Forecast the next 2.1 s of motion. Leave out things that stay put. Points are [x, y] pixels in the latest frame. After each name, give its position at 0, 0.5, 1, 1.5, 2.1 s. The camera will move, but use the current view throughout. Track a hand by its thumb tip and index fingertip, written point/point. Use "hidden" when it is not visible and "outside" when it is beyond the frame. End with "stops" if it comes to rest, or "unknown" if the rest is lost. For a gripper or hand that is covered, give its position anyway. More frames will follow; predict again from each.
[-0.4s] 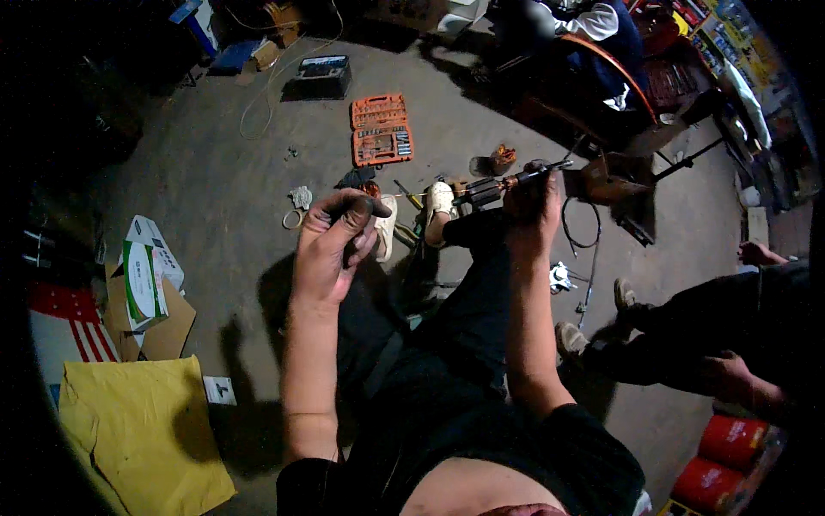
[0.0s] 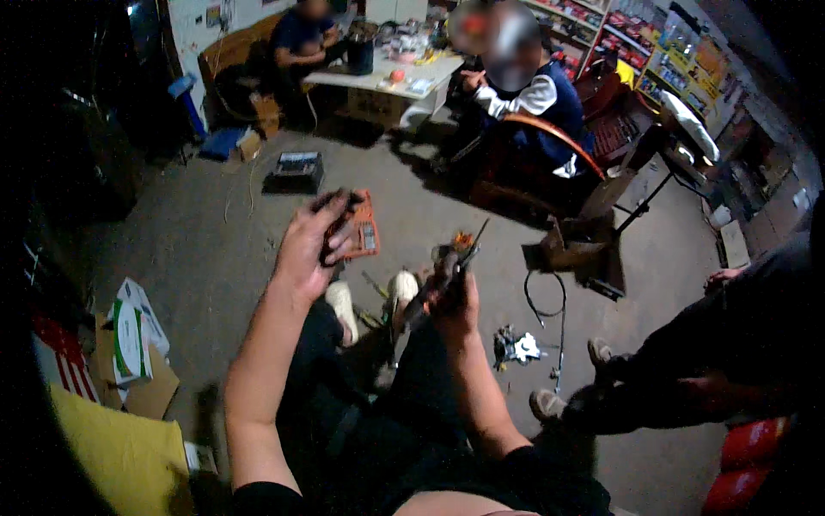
metal motor armature with long shaft: [441, 280] [430, 266] [409, 264] [377, 274] [356, 283]
left hand: [344, 198]/[354, 203] [310, 217]/[320, 222] [323, 222]/[327, 222] [332, 232]/[333, 234] [314, 223]/[314, 224]
right hand: [475, 267]/[452, 267] [460, 247]/[442, 250] [423, 250]/[412, 256] [377, 259]/[375, 263] [359, 270]/[354, 276]

